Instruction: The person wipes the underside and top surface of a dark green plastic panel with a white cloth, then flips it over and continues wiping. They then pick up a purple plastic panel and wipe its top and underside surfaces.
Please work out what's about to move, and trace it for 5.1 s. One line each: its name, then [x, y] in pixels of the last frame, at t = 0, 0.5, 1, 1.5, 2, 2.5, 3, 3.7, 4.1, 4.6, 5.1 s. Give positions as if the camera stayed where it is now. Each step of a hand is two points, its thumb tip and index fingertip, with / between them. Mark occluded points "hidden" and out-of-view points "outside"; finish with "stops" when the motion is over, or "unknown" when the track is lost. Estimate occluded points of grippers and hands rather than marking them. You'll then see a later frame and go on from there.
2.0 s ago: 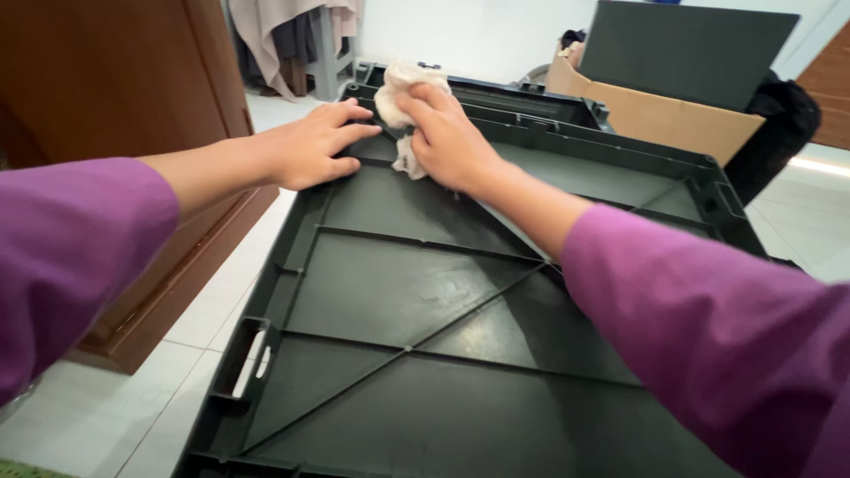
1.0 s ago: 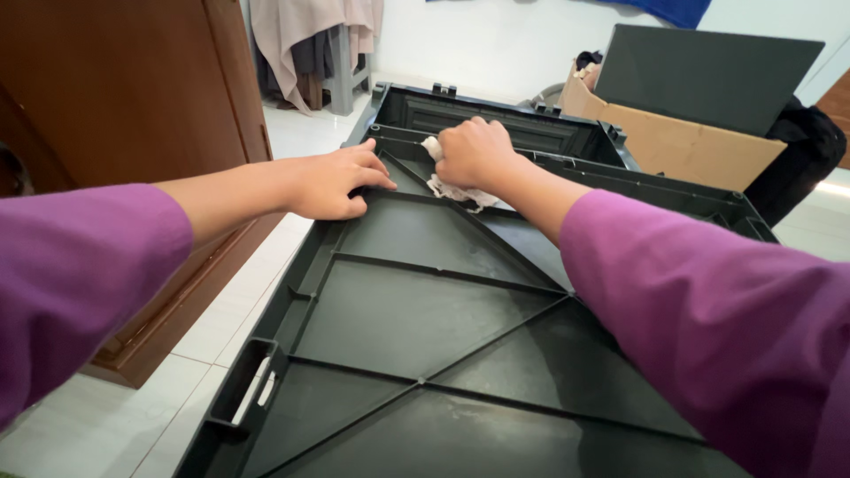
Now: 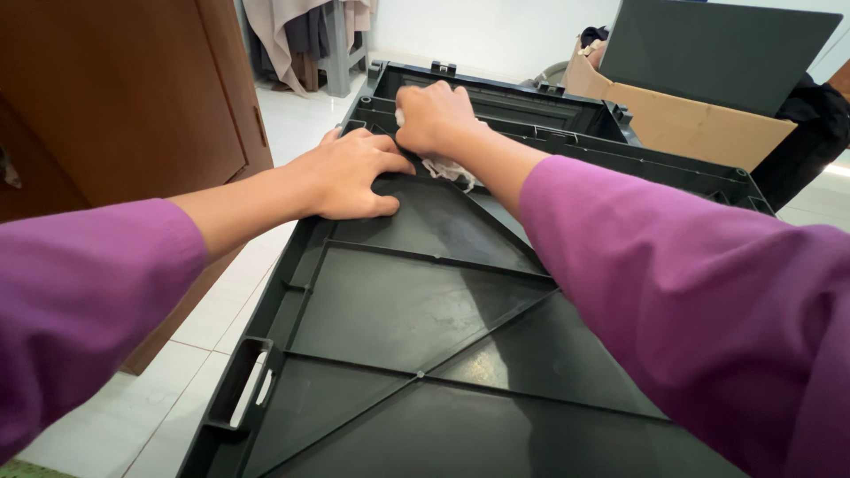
dark green plastic panel: [525, 303] [531, 299] [539, 298] [540, 297] [541, 300] [541, 303] [536, 298] [541, 298] [528, 299] [531, 297] [524, 304]
white cloth: [438, 162] [454, 168] [499, 159] [485, 160] [483, 149] [546, 141] [593, 171] [593, 155] [600, 156] [637, 147] [636, 186]
left hand: [389, 209]/[406, 174] [391, 209]/[410, 179] [392, 207]/[411, 179] [393, 205]/[407, 178] [395, 201]/[401, 179] [395, 199]/[401, 176] [393, 190]/[392, 177] [389, 177]/[397, 174] [379, 174]/[389, 168] [527, 189]/[527, 163] [575, 218]/[583, 212]
right hand: [408, 134]/[405, 116] [444, 147]/[440, 117] [499, 133]/[503, 118] [480, 146]/[476, 121] [480, 151]/[468, 121] [559, 127]/[549, 105] [574, 161]/[582, 156] [580, 171]/[587, 159] [603, 176]/[604, 163] [651, 149]/[651, 136] [632, 163]/[634, 174]

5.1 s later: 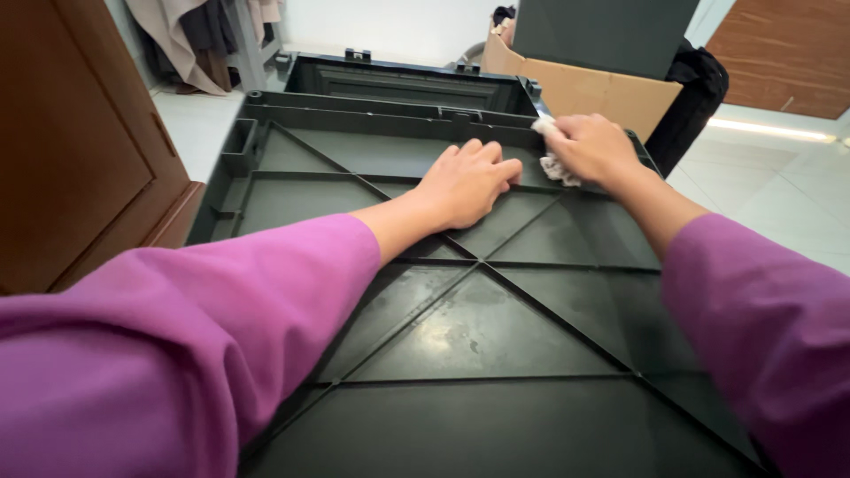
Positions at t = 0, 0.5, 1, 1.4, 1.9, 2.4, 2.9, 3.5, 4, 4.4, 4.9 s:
white cloth: [555, 154] [574, 136] [607, 166] [641, 163] [650, 166] [657, 189] [683, 207] [687, 211] [694, 207] [722, 250] [717, 283]
right hand: [548, 132]/[552, 143] [594, 117]/[583, 114] [597, 143]/[594, 136] [631, 152]/[633, 146] [672, 133]/[677, 133] [649, 184]/[650, 182] [631, 169]/[642, 187] [643, 172]/[643, 187] [688, 151]/[682, 161] [693, 188]/[692, 197] [662, 235]/[666, 236]

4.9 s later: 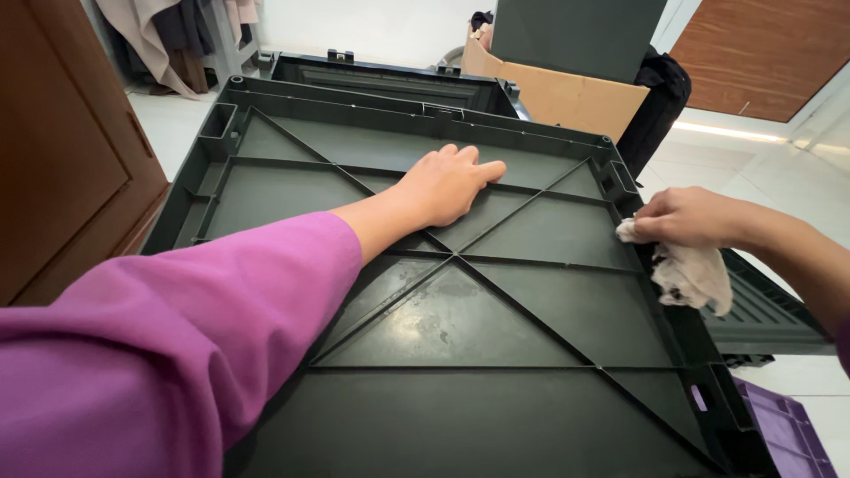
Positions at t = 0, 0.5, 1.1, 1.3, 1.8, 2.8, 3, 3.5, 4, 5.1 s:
white cloth: [684, 268] [688, 272] [685, 291] [699, 312] [700, 311] [772, 397] [768, 374] [534, 311] [554, 328] [546, 204]
left hand: [476, 189]/[490, 179] [476, 187]/[489, 180] [479, 188]/[489, 181] [479, 186]/[489, 180] [476, 185]/[488, 177] [477, 188]/[488, 180] [478, 187]/[487, 180] [477, 186]/[486, 179] [480, 186]/[485, 178] [451, 178]/[450, 176]
right hand: [632, 225]/[636, 226] [640, 226]/[640, 223] [645, 247]/[641, 238] [659, 285]/[655, 273] [651, 260]/[631, 246] [699, 348]/[687, 354] [712, 316]/[690, 315] [548, 348]/[514, 299] [552, 318]/[537, 264] [510, 173]/[494, 159]

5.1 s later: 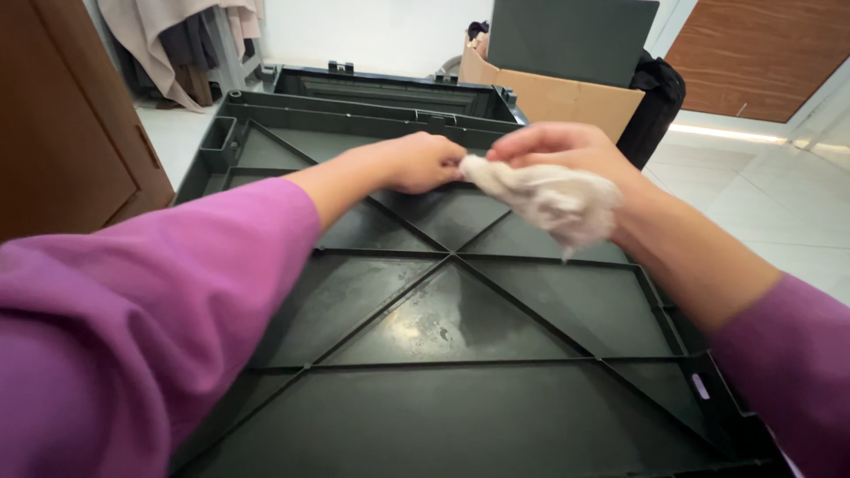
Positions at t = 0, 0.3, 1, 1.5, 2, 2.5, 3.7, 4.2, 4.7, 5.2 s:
dark green plastic panel: [449, 268] [448, 262] [458, 263] [456, 262] [451, 261] [453, 260] [441, 160] outside outside [434, 97]
white cloth: [551, 199] [429, 229] [479, 209] [497, 156] [399, 147] [487, 153] [686, 61] outside outside hidden
left hand: [459, 176]/[458, 174] [432, 118]/[434, 160] [440, 125]/[435, 171] [407, 114]/[408, 139] [368, 101]/[359, 101] [374, 145]/[349, 101] outside unknown
right hand: [516, 170]/[500, 157] [423, 208]/[407, 198] [496, 205]/[501, 198] [515, 140]/[528, 134] [352, 159]/[343, 149] [494, 166]/[494, 155] [651, 56]/[655, 71] outside outside [669, 158]/[733, 117]

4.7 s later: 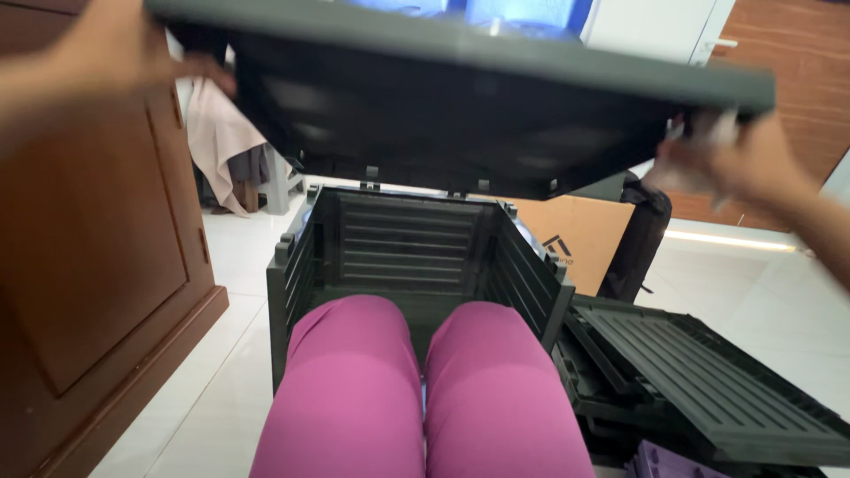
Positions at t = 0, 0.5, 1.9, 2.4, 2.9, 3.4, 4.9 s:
dark green plastic panel: [452, 93] [432, 224] [412, 281] [422, 285] [425, 283] [422, 280] [430, 292]
white cloth: [693, 153] hidden [550, 320] [529, 365] [322, 361] [283, 351] [552, 317]
right hand: [668, 150]/[686, 123] [625, 274]/[665, 244] [577, 336]/[574, 314] [520, 414]/[501, 393] [309, 434]/[269, 404] [265, 425]/[236, 390] [543, 333]/[531, 301]

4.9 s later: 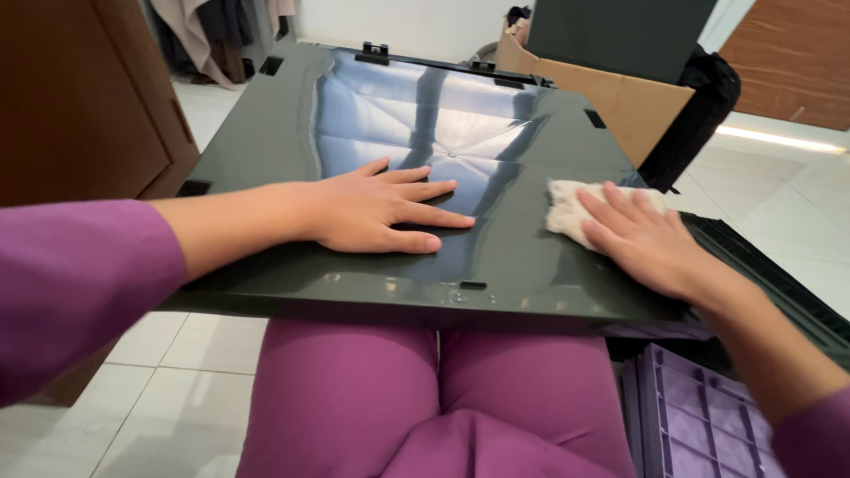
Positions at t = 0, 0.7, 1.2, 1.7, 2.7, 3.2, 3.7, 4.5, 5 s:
white cloth: [591, 212] [602, 220] [477, 227] [549, 261] [467, 184] [569, 236] [542, 136] [504, 109] [453, 160]
left hand: [431, 246]/[463, 221] [430, 209]/[425, 162] [428, 201]/[428, 163] [426, 204]/[425, 161] [421, 207]/[425, 166] [423, 212]/[406, 156] [422, 206]/[400, 156] stops
right hand: [579, 231]/[566, 192] [604, 239]/[581, 201] [491, 241]/[476, 203] [549, 278]/[535, 227] [468, 198]/[458, 158] [559, 255]/[547, 205] [519, 139]/[531, 114] [486, 115]/[495, 88] [457, 181]/[443, 146]

